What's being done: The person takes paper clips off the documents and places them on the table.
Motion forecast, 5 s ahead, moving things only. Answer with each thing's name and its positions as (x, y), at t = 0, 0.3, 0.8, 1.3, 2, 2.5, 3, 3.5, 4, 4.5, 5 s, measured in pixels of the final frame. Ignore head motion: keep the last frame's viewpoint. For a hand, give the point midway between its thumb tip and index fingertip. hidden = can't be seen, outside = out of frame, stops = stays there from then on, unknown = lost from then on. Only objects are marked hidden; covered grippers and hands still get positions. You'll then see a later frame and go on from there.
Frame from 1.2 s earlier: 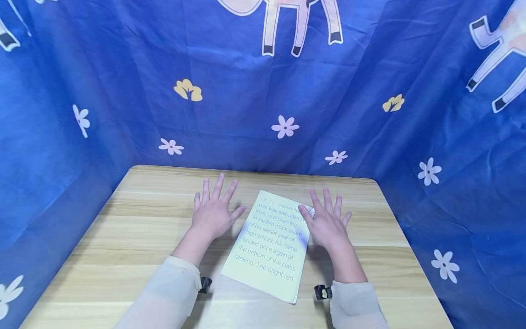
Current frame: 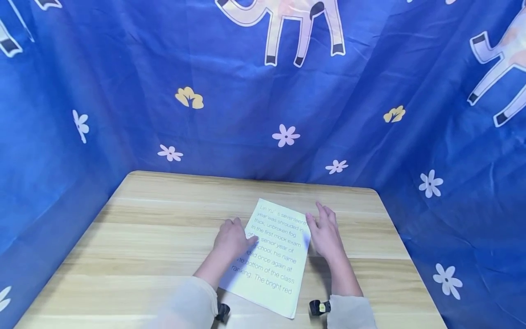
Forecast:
yellow paper clip: hidden hidden (313, 221) (313, 221) (313, 218) (314, 213) (310, 213) (309, 215) (310, 213) (313, 212) (325, 211)
red paper clip: hidden hidden (310, 220) (310, 220) (309, 217) (311, 211) (307, 211) stops
right hand: (300, 208) (303, 212) (308, 214) (309, 214) (303, 218) (301, 216) (297, 217) (296, 217) (296, 215) (298, 214) (312, 214)

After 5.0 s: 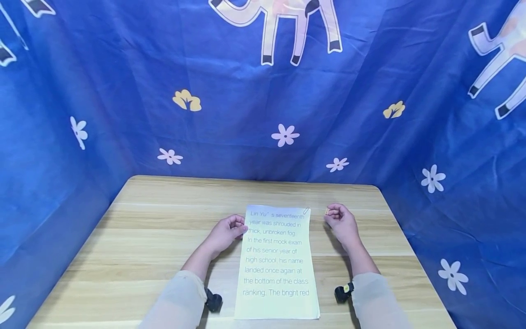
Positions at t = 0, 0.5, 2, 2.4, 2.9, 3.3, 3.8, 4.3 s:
right hand: (314, 213) (319, 217) (323, 211) (319, 202) (294, 207) stops

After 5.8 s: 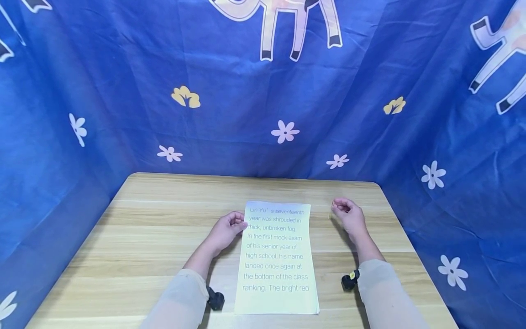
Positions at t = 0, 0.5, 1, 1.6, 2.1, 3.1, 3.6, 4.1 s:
pale yellow printed document sheets: (278, 257) (278, 257) (277, 256) (277, 256) (277, 256) (277, 255) (265, 249) (262, 248)
red paper clip: (334, 204) (328, 214) (326, 214) (325, 214) (325, 215) (324, 215) (324, 215) hidden
left hand: (232, 224) (232, 224) (232, 223) (232, 223) (232, 223) (230, 224) (220, 218) (217, 218)
right hand: (320, 205) (315, 212) (313, 215) (312, 216) (312, 216) (322, 200) (313, 205) (307, 209)

